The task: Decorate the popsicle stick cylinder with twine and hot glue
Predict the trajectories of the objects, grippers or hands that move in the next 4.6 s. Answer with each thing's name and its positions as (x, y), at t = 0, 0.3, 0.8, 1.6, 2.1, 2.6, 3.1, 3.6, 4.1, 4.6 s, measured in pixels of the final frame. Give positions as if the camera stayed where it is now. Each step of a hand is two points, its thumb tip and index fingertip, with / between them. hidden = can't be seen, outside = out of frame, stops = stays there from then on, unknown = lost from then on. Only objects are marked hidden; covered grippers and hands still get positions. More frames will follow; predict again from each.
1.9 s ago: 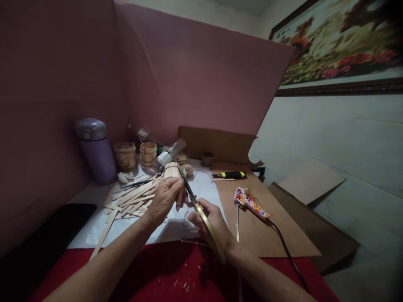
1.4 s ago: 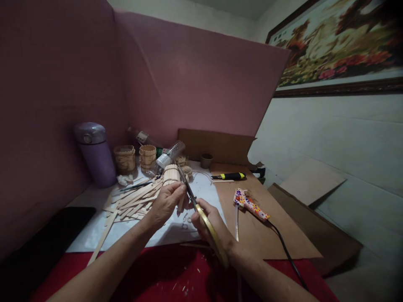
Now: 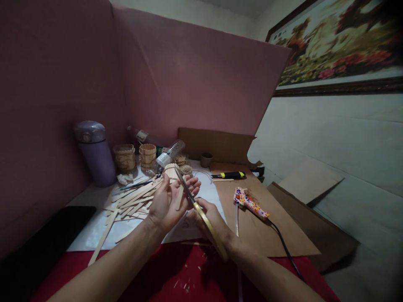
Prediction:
gold-handled scissors: (197, 207) (196, 205) (195, 207) (227, 193) (227, 192) (246, 187) (241, 188) stops
short cut popsicle stick: (179, 196) (179, 194) (166, 193) (187, 243) hidden hidden hidden (193, 194) (197, 204) (197, 204)
left hand: (168, 173)/(187, 173) (171, 171)/(188, 173) (171, 170)/(188, 172) (196, 225)/(195, 221) (197, 213)/(198, 216) (185, 187)/(188, 187) (194, 223)/(188, 225) (191, 198)/(185, 206) (182, 181)/(163, 168) (171, 175)/(162, 171)
right hand: (184, 214)/(188, 209) (183, 212)/(186, 209) (179, 212)/(188, 209) (218, 183)/(218, 190) (218, 183)/(219, 192) (241, 176)/(236, 185) (233, 177)/(234, 188) (234, 179)/(235, 187) (231, 178)/(233, 188) (227, 180)/(229, 186)

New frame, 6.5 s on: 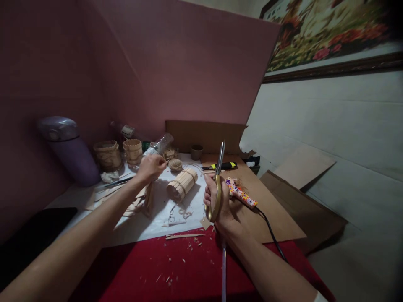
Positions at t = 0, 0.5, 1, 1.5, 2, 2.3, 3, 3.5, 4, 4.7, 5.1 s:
gold-handled scissors: (218, 179) (204, 183) (203, 184) (203, 184) (201, 186) (200, 187) (203, 187) (202, 186) (204, 185) (203, 186) (190, 194)
tiny wood piece: hidden (184, 193) (184, 200) (185, 201) (181, 196) (181, 195) (182, 196) (185, 197) (185, 197) (184, 197) (173, 185)
left hand: (167, 165)/(166, 169) (185, 193)/(180, 201) (185, 201)/(181, 211) (188, 202)/(183, 210) (185, 197)/(182, 197) (183, 195)/(182, 192) (186, 194)/(182, 200) (190, 199)/(186, 206) (189, 203)/(188, 205) (189, 199)/(186, 205) (174, 184)/(172, 192)
right hand: (205, 175)/(209, 178) (190, 186)/(193, 180) (186, 193)/(192, 182) (186, 191)/(192, 182) (183, 195)/(192, 184) (183, 196)/(191, 185) (186, 194)/(193, 183) (184, 194)/(194, 182) (187, 193)/(195, 182) (186, 192)/(194, 182) (187, 193)/(181, 192)

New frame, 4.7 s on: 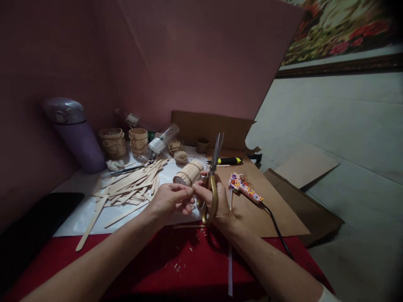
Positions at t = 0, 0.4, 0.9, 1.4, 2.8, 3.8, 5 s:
gold-handled scissors: (212, 178) (200, 185) (189, 190) (188, 191) (189, 197) stops
tiny wood piece: (193, 188) (182, 175) (175, 170) (173, 170) (172, 173) stops
left hand: (197, 190)/(194, 196) (183, 173)/(181, 182) (178, 168)/(172, 178) (179, 168)/(173, 178) (176, 172)/(169, 181) stops
right hand: (195, 183)/(203, 174) (199, 183)/(189, 183) (188, 197)/(179, 193) (192, 200)/(179, 193) (176, 208)/(180, 201) (175, 208)/(180, 199) (173, 204)/(183, 202)

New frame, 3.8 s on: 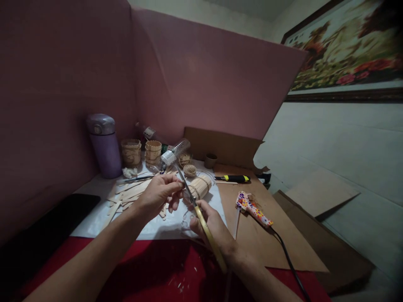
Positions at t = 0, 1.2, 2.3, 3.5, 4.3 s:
gold-handled scissors: (197, 209) (198, 210) (216, 200) (221, 196) (224, 195)
tiny wood piece: (184, 185) (187, 187) (196, 210) (199, 204) (199, 200)
left hand: (187, 185)/(181, 192) (189, 185)/(182, 193) (203, 214)/(193, 220) (202, 204)/(198, 207) (201, 198)/(196, 203)
right hand: (186, 219)/(189, 212) (184, 216)/(192, 216) (199, 206)/(206, 195) (202, 204)/(211, 194) (204, 199)/(213, 192)

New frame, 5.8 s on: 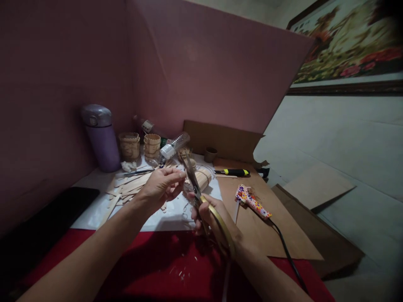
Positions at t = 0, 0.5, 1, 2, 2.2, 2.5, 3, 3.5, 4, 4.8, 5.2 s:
gold-handled scissors: (201, 199) (198, 198) (199, 198) (217, 190) (217, 190) (217, 188) (222, 187) (221, 187) (223, 186) (208, 191) (199, 198)
tiny wood piece: (186, 174) (183, 174) (185, 175) (201, 196) (203, 196) (202, 196) (203, 194) (203, 196) (205, 195) (193, 177) (185, 170)
left hand: (191, 174)/(182, 180) (189, 176)/(180, 179) (190, 176)/(182, 182) (205, 197)/(200, 201) (205, 196)/(202, 199) (205, 193)/(200, 198) (207, 192)/(199, 198) (209, 199)/(202, 201) (209, 197)/(204, 203) (195, 177)/(191, 187) (188, 170)/(183, 181)
right hand: (202, 201)/(187, 198) (197, 206)/(186, 199) (194, 203)/(186, 198) (201, 196)/(206, 185) (202, 197)/(209, 186) (202, 197)/(209, 184) (206, 195)/(212, 182) (206, 194)/(212, 182) (207, 192)/(213, 181) (212, 194)/(198, 192) (194, 207)/(188, 201)

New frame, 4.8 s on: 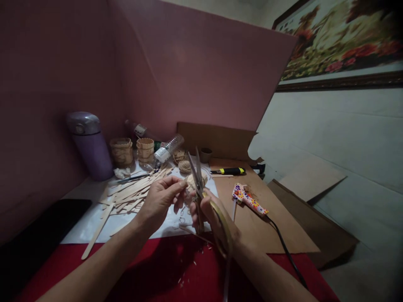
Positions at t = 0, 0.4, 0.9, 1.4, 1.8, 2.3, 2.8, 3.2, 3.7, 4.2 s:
gold-handled scissors: (202, 195) (194, 202) (191, 204) (191, 205) (190, 205) (189, 205) (189, 205) (196, 200) (214, 191) (221, 189)
tiny wood piece: (187, 181) (178, 174) (177, 175) (178, 177) (178, 178) (177, 179) (178, 177) (179, 177) (195, 206) (198, 199)
left hand: (189, 181)/(186, 191) (181, 174)/(177, 186) (180, 175)/(176, 186) (181, 177)/(176, 189) (181, 177)/(177, 189) (179, 177)/(177, 189) (181, 177)/(175, 188) (184, 179)/(177, 190) (199, 208)/(190, 216) (196, 196)/(196, 204)
right hand: (205, 198)/(193, 196) (188, 212)/(183, 206) (186, 216)/(182, 209) (190, 219)/(182, 208) (189, 219)/(184, 213) (175, 215)/(181, 213) (175, 213)/(182, 212) (189, 202)/(186, 201) (199, 200)/(199, 189) (204, 195)/(208, 186)

